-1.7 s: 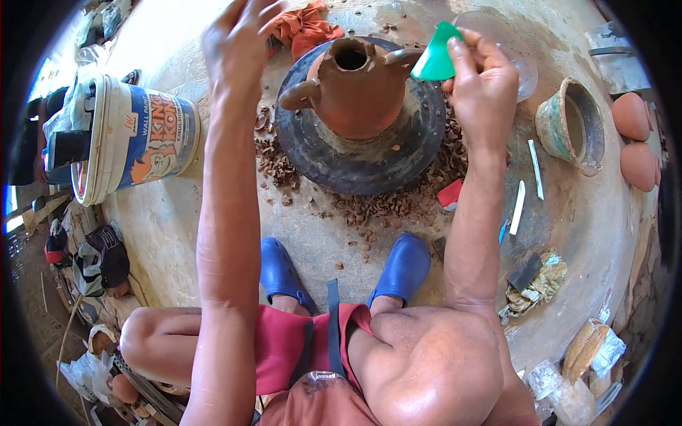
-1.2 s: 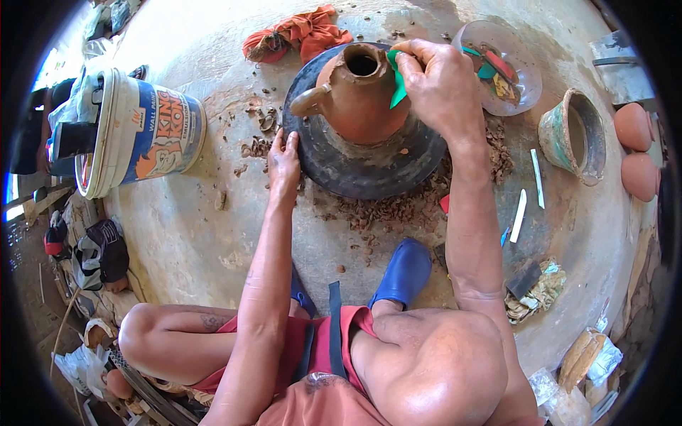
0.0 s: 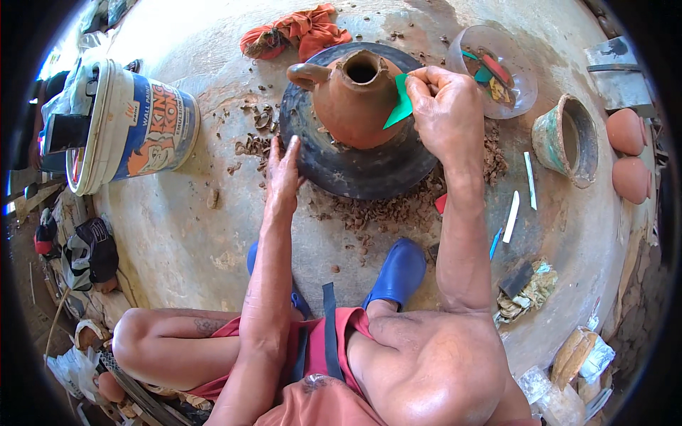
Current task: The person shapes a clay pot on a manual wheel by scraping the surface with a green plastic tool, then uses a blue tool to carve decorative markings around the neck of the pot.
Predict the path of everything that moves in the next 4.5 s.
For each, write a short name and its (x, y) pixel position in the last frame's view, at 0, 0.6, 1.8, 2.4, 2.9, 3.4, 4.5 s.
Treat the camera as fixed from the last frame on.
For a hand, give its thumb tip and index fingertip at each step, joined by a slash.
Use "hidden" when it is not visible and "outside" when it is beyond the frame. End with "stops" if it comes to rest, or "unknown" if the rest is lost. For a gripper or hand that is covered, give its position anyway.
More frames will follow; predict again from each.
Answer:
two-handled clay pot: (358, 100) (366, 107) (358, 106) (363, 100) (369, 110) (374, 108) (381, 111)
round black pottery wheel: (360, 126) (372, 131) (384, 132) stops
green plastic scraper: (401, 103) (394, 101) (388, 100) (421, 97) (395, 98) (425, 92) (490, 79)
left hand: (295, 135)/(273, 135) (387, 82)/(382, 44) (379, 75)/(380, 54) outside (377, 85)/(363, 72) (388, 69)/(359, 70) outside
right hand: (410, 80)/(410, 85) (400, 72)/(394, 76) (398, 73)/(389, 83) (434, 75)/(429, 81) (400, 72)/(397, 75) (435, 67)/(427, 73) (524, 68)/(508, 60)

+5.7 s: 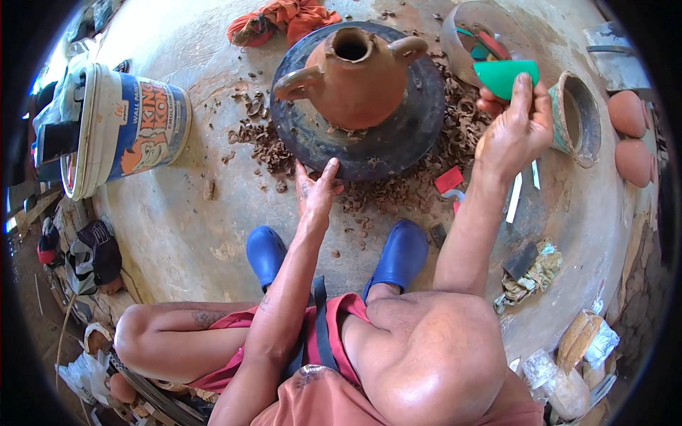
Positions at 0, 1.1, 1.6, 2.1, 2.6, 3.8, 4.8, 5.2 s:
green plastic scraper: (505, 77) (466, 191) (502, 187) stops
thin blue carving tool: hidden hidden (488, 220) (499, 210) (348, 114) (325, 120) (314, 111) (320, 106)
left hand: (334, 160)/(310, 152) (297, 139)/(273, 123) (289, 146)/(270, 131) (294, 148)/(275, 140) (313, 127)/(286, 101) (300, 125)/(288, 103) (297, 125)/(285, 102) (302, 122)/(285, 98)
right hand: (518, 74)/(507, 67) (476, 194)/(477, 179) (487, 234)/(498, 226) (495, 223)/(498, 215) (376, 148)/(364, 119) (349, 132)/(338, 120) (341, 131)/(341, 124) (343, 133)/(344, 125)

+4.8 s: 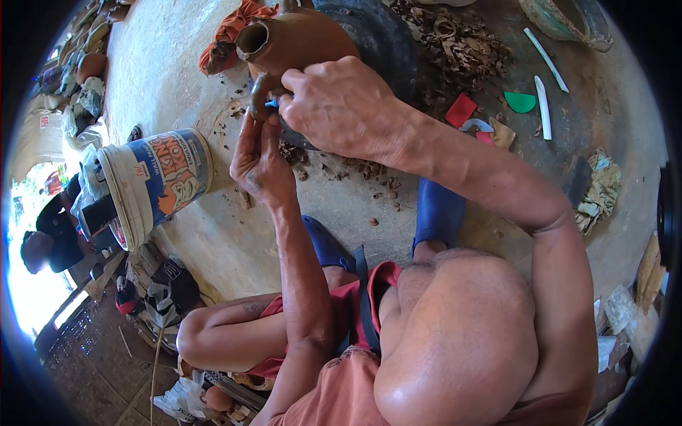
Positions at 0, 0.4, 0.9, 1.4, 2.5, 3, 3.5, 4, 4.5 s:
round black pottery wheel: (346, 64) (346, 64) (346, 64) (337, 72) (336, 74) (333, 77) stops
thin blue carving tool: (273, 103) (276, 97) (277, 103) (285, 106) (339, 2) (337, 1) (322, 14) (331, 1) (330, 6)
left hand: (272, 120)/(253, 106) (273, 116)/(254, 103) (266, 119)/(250, 99) (272, 129)/(264, 125) (296, 131)/(291, 129) (297, 134)/(287, 138) stops
right hand: (300, 110)/(301, 102) (301, 111)/(303, 102) (295, 102)/(287, 96) (311, 108)/(307, 106) (377, 16)/(359, 6) (369, 14)/(347, 4) (336, 12)/(329, 7) (343, 6)/(343, 13) (349, 25)/(354, 19)

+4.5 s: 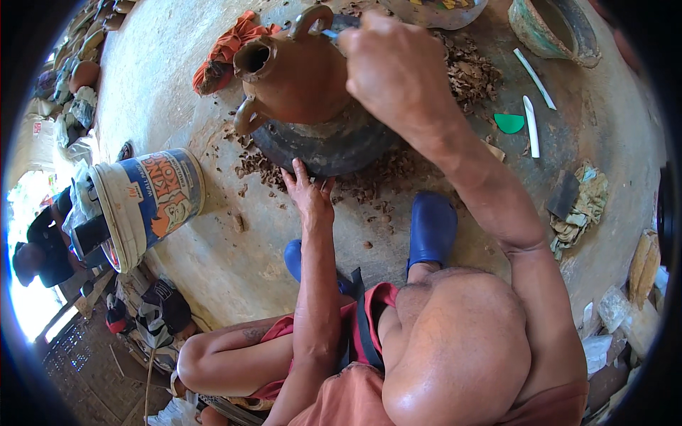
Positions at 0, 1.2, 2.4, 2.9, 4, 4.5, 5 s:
thin blue carving tool: (331, 34) (276, 125) (264, 128) (272, 120) (293, 125) (346, 99) (377, 99)
left hand: (293, 161)/(284, 164) (268, 141)/(248, 129) (253, 140)/(237, 126) (259, 140)/(243, 122) (282, 156)/(266, 154) (300, 160)/(278, 155) (288, 157)/(300, 155)
right hand: (350, 55)/(354, 48) (298, 143)/(301, 134) (292, 140)/(294, 134) (295, 141)/(301, 132) (328, 134)/(315, 126) (361, 122)/(353, 113) (399, 114)/(393, 103)

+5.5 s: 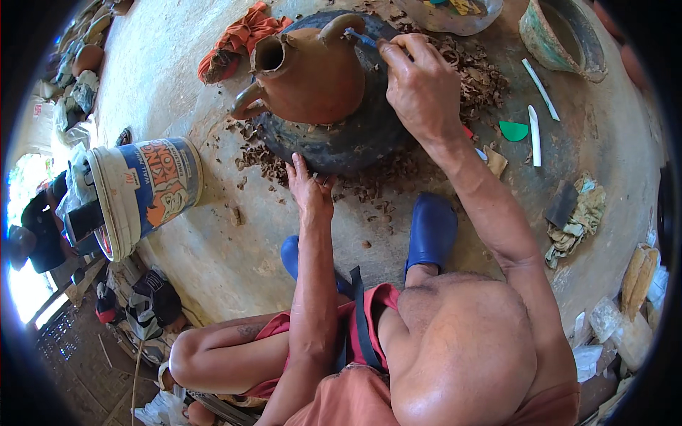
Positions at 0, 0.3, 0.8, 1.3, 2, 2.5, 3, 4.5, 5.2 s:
two-handled clay pot: (309, 76) (308, 75) (308, 75) (308, 75) (308, 75) (308, 75) (303, 77) (275, 95) (275, 95)
thin blue carving tool: (363, 39) (357, 50) (349, 37) (356, 22) (406, 46) (358, 47) (430, 37) (525, 134) (517, 134)
left hand: (293, 153)/(294, 151) (292, 153)/(294, 150) (300, 157)/(301, 153) (311, 157)/(306, 153) (304, 156)/(302, 153) (293, 156)/(294, 151) (265, 132)/(266, 133) (223, 155)/(229, 133) (251, 194)/(243, 169)
right hand: (393, 60)/(380, 46) (377, 60)/(372, 50) (357, 37)/(355, 43) (373, 20)/(373, 23) (407, 57)/(398, 40) (372, 68)/(354, 42) (396, 50)/(376, 41) (524, 144)/(530, 136) (477, 226)/(483, 214)

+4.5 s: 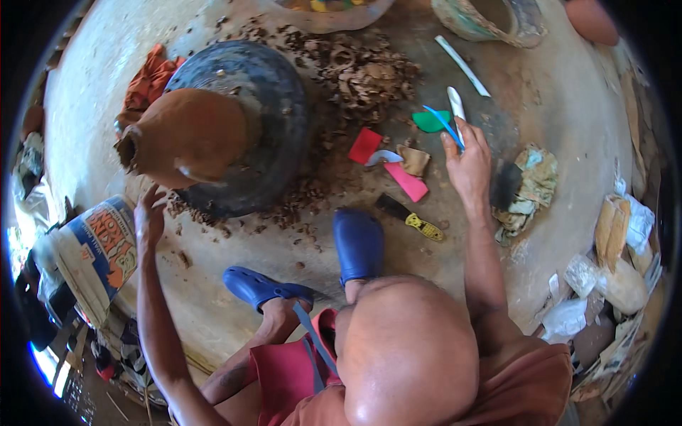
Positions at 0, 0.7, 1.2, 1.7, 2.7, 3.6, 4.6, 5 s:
two-handled clay pot: (186, 136) (186, 136) (233, 115) (253, 114) (252, 125) (243, 127) (159, 151) (172, 141)
round black pottery wheel: (234, 128) (234, 128) (246, 126) (255, 123) (252, 127) (246, 127) (192, 139) (196, 136)
yellow-handled metal blade: (410, 218) (402, 212) (325, 155) (112, 114) (103, 130) (110, 143) (119, 131) (119, 131)
left hand: (159, 205)/(160, 182) (186, 242)/(176, 219) (196, 172)/(187, 163) (185, 134)/(185, 122) (181, 134)/(183, 123) (208, 192)/(202, 181) (196, 183)/(111, 99) (201, 153)/(113, 100)
right hand: (450, 134)/(457, 123) (412, 225)/(417, 212) (391, 143)/(387, 133) (168, 77)/(171, 58) (182, 100)/(181, 74) (190, 114)/(193, 85) (186, 101)/(191, 76) (187, 107)/(192, 82)

